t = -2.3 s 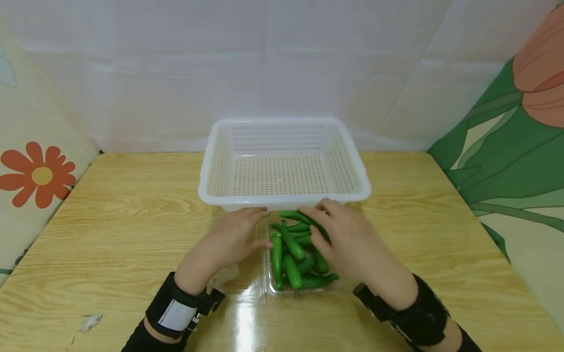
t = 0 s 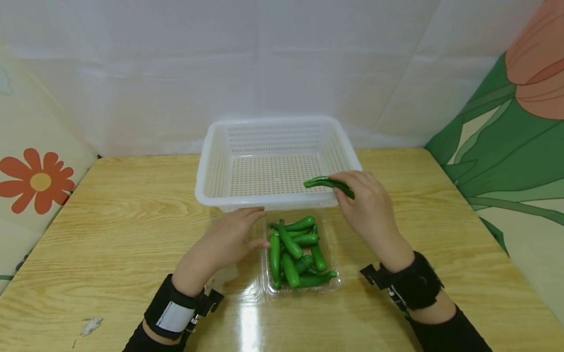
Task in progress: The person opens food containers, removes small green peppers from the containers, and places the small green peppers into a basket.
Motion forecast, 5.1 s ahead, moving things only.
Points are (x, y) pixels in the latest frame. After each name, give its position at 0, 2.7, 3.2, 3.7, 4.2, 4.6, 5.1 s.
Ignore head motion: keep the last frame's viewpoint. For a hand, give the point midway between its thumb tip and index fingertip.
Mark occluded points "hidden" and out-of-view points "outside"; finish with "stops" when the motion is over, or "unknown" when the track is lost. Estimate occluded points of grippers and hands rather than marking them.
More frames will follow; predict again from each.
right hand: (345, 184) (334, 198) (317, 224) (309, 238) (305, 242) (303, 247) (301, 250)

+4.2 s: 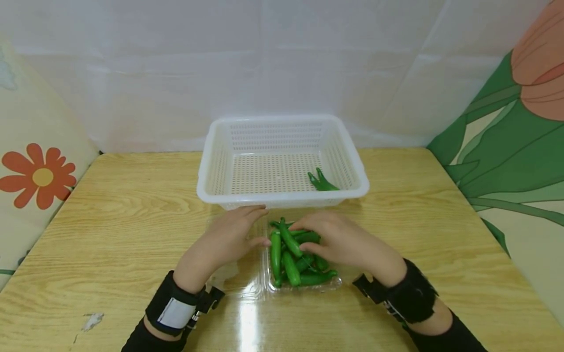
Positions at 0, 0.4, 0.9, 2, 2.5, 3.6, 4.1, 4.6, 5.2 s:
small curved green pepper: (291, 242) (291, 242) (291, 243) (294, 243) (290, 235) (288, 231) (283, 225) (284, 215) (289, 201)
right hand: (306, 241) (304, 245) (302, 248) (302, 248) (306, 243) (309, 234) (309, 229) (312, 224) (315, 210)

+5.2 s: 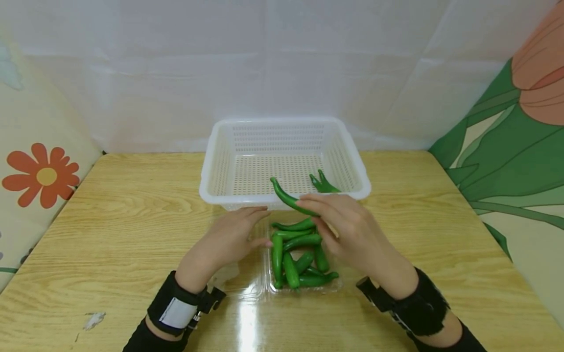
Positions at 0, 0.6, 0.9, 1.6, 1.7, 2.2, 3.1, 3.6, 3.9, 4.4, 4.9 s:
small curved green pepper: (292, 202) (312, 186) (317, 184) (324, 183) (325, 183) (327, 185) (328, 186) (311, 187) stops
right hand: (317, 212) (335, 194) (340, 190) (346, 186) (346, 186) (346, 188) (352, 188) (352, 187) (352, 188) (347, 189) (340, 195)

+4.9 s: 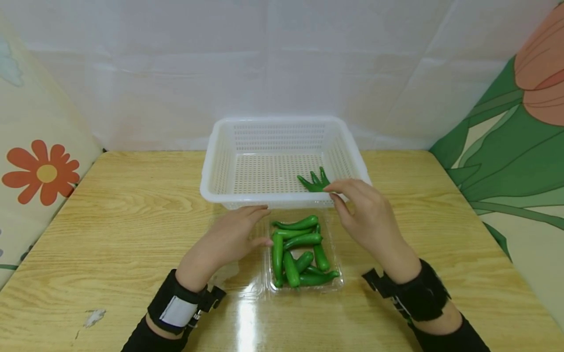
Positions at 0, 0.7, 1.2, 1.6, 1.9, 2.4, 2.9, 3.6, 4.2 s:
right hand: (342, 195) (322, 214) (312, 234) (313, 237) (315, 239) (319, 241) (319, 244) (316, 242) (314, 241)

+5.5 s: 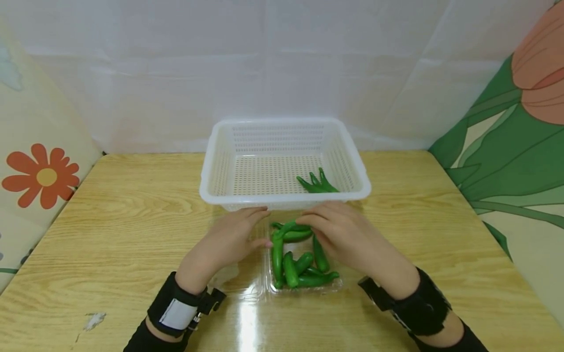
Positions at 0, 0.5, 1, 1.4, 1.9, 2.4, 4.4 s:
small curved green pepper: (293, 226) (294, 214) (297, 203) (302, 199) (308, 196) (310, 194) (328, 187)
right hand: (318, 225) (317, 218) (324, 206) (328, 200) (333, 198) (335, 196) (349, 186)

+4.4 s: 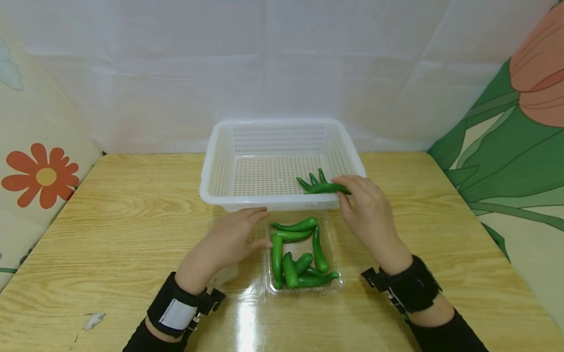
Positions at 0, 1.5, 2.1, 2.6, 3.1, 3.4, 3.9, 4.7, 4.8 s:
small curved green pepper: (328, 188) (300, 191) stops
right hand: (349, 187) (348, 188) (342, 191) (329, 202) (322, 213) (318, 223) (314, 242) (315, 264) (315, 265)

